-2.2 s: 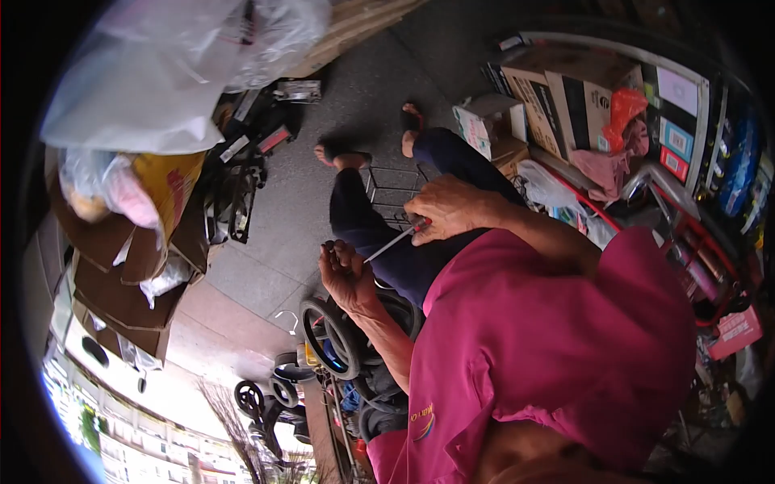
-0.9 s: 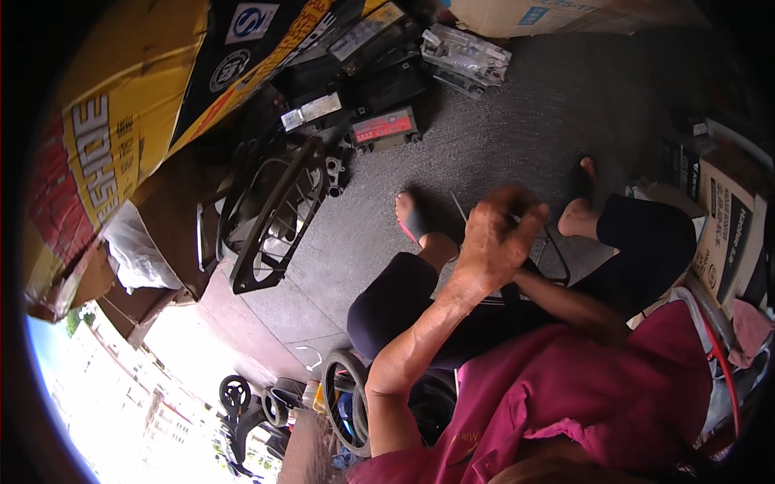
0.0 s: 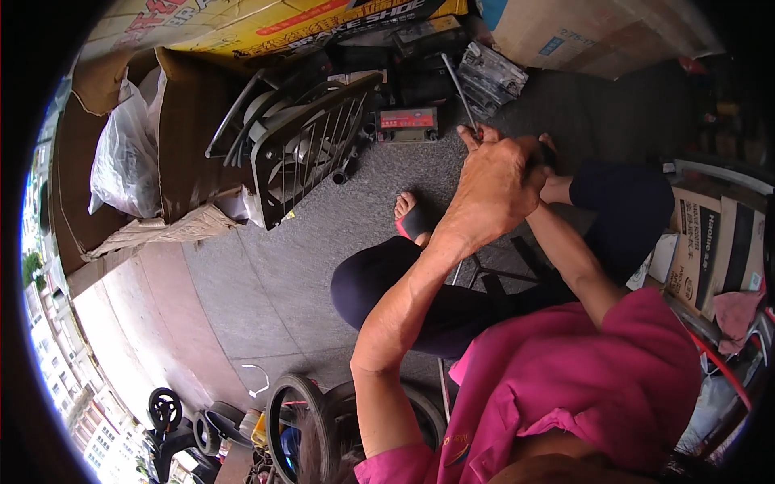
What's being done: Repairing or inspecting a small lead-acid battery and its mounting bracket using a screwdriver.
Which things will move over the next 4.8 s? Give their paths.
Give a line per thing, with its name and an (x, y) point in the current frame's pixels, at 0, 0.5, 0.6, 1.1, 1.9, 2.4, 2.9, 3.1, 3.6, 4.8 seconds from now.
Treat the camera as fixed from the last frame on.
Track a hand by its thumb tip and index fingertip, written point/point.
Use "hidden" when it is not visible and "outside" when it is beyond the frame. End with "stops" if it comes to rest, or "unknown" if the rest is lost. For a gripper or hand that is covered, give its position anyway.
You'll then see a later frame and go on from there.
red-handled screwdriver: (465, 102) (424, 90) (423, 89) (418, 96) (431, 132) (485, 173) (563, 239) (552, 243) (547, 241) (524, 230)
small black battery: (426, 86) (426, 86) (426, 86) (426, 92) (441, 129) (471, 174) stops
left hand: (536, 170)/(528, 164) (534, 177)/(528, 169) (534, 179)/(529, 171) (535, 174)/(528, 166) (504, 166)/(499, 157) (461, 150)/(458, 149) (453, 192)/(463, 194) (455, 200)/(463, 201) (454, 197)/(462, 195) (474, 197)/(480, 193)
right hand: (466, 141)/(467, 130) (441, 92)/(432, 77) (440, 94)/(434, 79) (436, 109)/(438, 85) (444, 167)/(458, 149) (493, 196)/(496, 177) (584, 259)/(582, 245) (573, 262)/(570, 248) (570, 259)/(567, 248) (537, 250)/(534, 237)

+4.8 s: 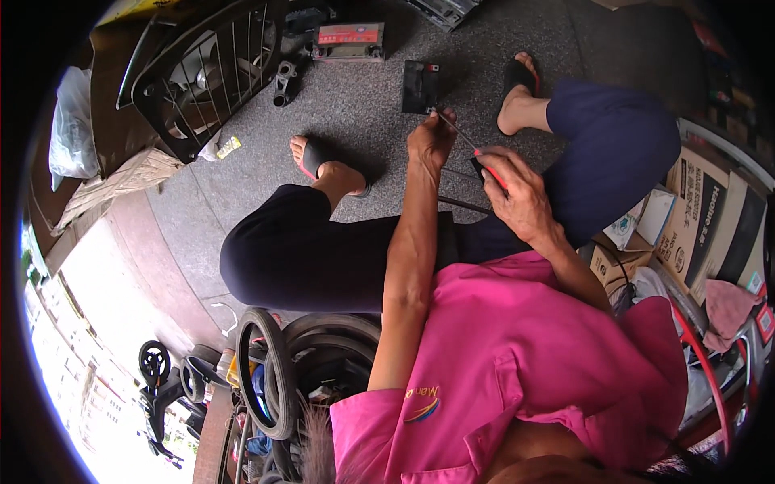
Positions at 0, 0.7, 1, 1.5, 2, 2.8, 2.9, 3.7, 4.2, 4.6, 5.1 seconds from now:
red-handled screwdriver: (473, 148) (465, 130) (458, 113) (458, 99) (460, 110) (442, 110) (443, 110) (442, 116) hidden hidden hidden
left hand: (433, 115)/(440, 112) (434, 117)/(440, 115) (438, 120)/(442, 114) (438, 125)/(434, 116) (403, 122)/(393, 99) (353, 112)/(343, 99) (359, 117)/(350, 102) (433, 120)/(426, 109) (440, 118)/(432, 111) stops
right hand: (491, 174)/(487, 157) (484, 148)/(477, 128) (470, 124)/(466, 105) (459, 97)/(485, 93) (477, 116)/(475, 102) (459, 117)/(462, 99) (465, 118)/(463, 103) (462, 120)/(463, 108) (460, 133)/(461, 119) (447, 134)/(455, 114) (461, 141)/(449, 116)

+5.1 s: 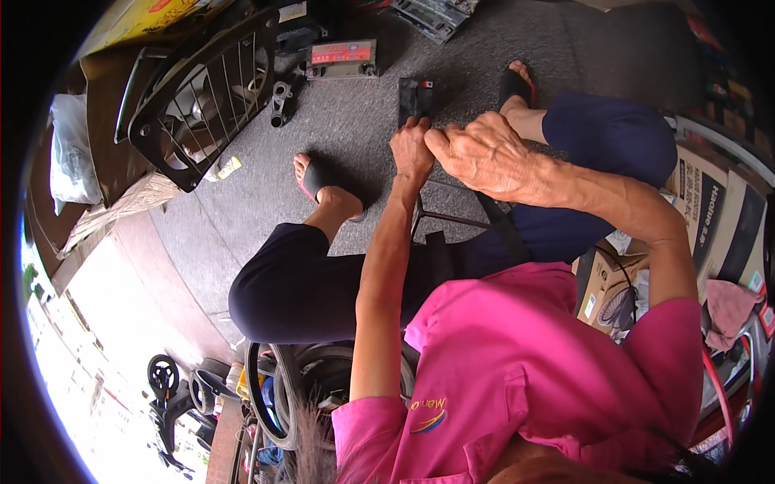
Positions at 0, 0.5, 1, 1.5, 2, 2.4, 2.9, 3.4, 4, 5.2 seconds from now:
red-handled screwdriver: hidden hidden hidden (448, 134) (446, 137) (440, 132) (447, 129) (454, 125) (538, 43) (522, 55)
left hand: (438, 135)/(433, 126) (440, 137)/(432, 129) (432, 134)/(428, 126) (435, 136)/(430, 127) (436, 131)/(431, 119) (437, 132)/(435, 123) (430, 134)/(429, 133) (424, 137)/(423, 138) (424, 95)/(417, 90) (430, 90)/(420, 89)
right hand: (458, 161)/(445, 137) (459, 170)/(462, 164) (467, 166)/(459, 153) (472, 145)/(477, 142) (467, 151)/(475, 135) (470, 150)/(464, 141) (462, 154)/(456, 145) (461, 145)/(459, 134) (559, 69)/(564, 48) (539, 89)/(536, 58)

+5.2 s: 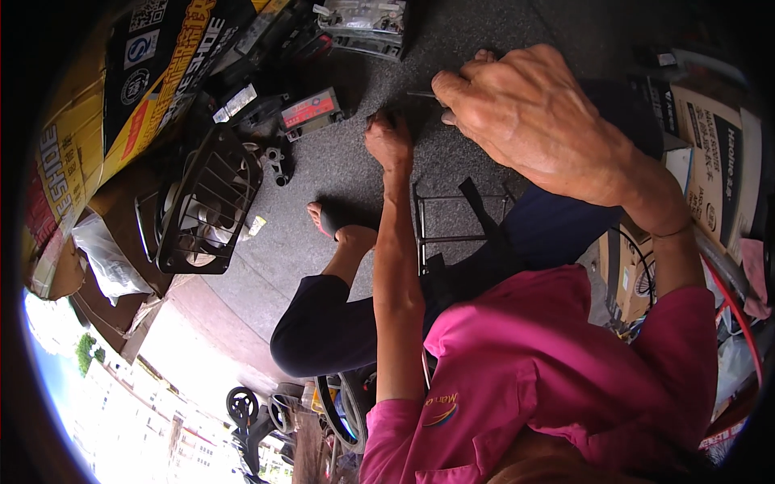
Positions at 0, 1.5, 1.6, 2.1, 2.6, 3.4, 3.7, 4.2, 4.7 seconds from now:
small black battery: (387, 120) (395, 120) (395, 120) (394, 135) (385, 146) (385, 146) (383, 134) (350, 74) (330, 69)
left hand: (400, 114)/(392, 116) (402, 110)/(401, 110) (405, 107)/(405, 107) (370, 137)/(374, 137) (356, 145)/(358, 138) (373, 167)/(404, 170) (379, 141)/(408, 140) (363, 84)/(390, 87) (353, 80)/(376, 94)
right hand: (459, 125)/(444, 90) (466, 139)/(427, 107) (468, 135)/(430, 104) (467, 138)/(434, 106) (473, 124)/(446, 97) (471, 139)/(445, 121) (482, 144)/(456, 122) (488, 146)/(469, 125) (499, 134)/(477, 114)

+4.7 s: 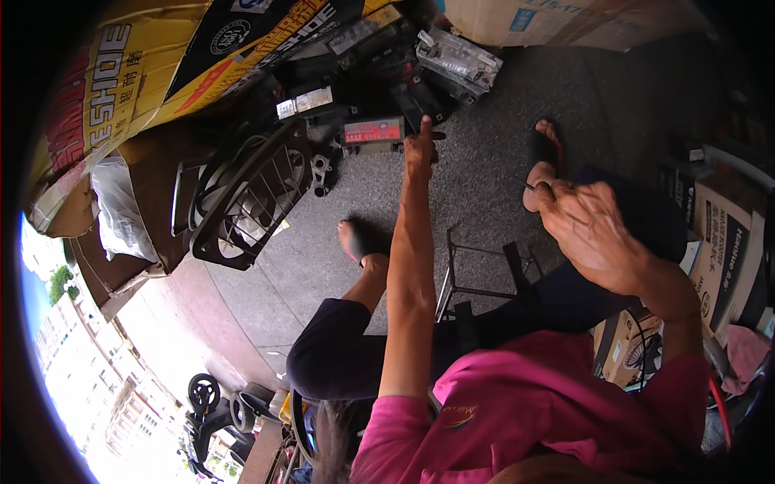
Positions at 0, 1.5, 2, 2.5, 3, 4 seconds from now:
red-handled screwdriver: hidden (437, 276) (413, 289) (404, 277) (377, 233) (377, 228)
grey battery with red label: (373, 134) (373, 134) (368, 131) (397, 169) (441, 205) (417, 263)
left hand: (427, 114)/(441, 134) (442, 244)/(443, 268) (421, 266)/(429, 296) (412, 259)/(418, 279) (374, 222)/(386, 228) (377, 212)/(397, 223)
right hand: (565, 214)/(553, 192) (519, 228)/(515, 216) (392, 151)/(370, 112) (421, 165)/(397, 149) (437, 191)/(431, 161) (421, 189)/(418, 188)

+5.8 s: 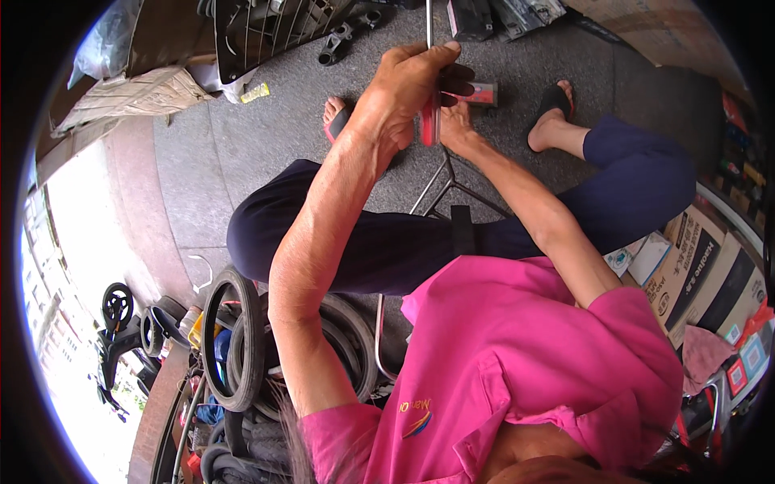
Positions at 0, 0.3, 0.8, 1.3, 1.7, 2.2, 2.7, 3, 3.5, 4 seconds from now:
red-handled screwdriver: (430, 63) (428, 67) (445, 61) (437, 58) (503, 118) (482, 126) (480, 126) (480, 124) (477, 126) (468, 134)
left hand: (461, 47)/(464, 63) (458, 54)/(462, 68) (479, 48)/(479, 62) (431, 30)/(456, 46) (451, 51)/(404, 44) (462, 53)/(446, 50) (469, 56)/(454, 55) unknown
right hand: (432, 111)/(432, 109) (425, 111)/(424, 105) (433, 102)/(431, 103) (471, 75)/(449, 84) (517, 121)/(517, 116) (488, 130)/(491, 125) (484, 132)/(488, 124) (484, 131)/(487, 124) (482, 132)/(486, 124) (475, 148)/(478, 136)

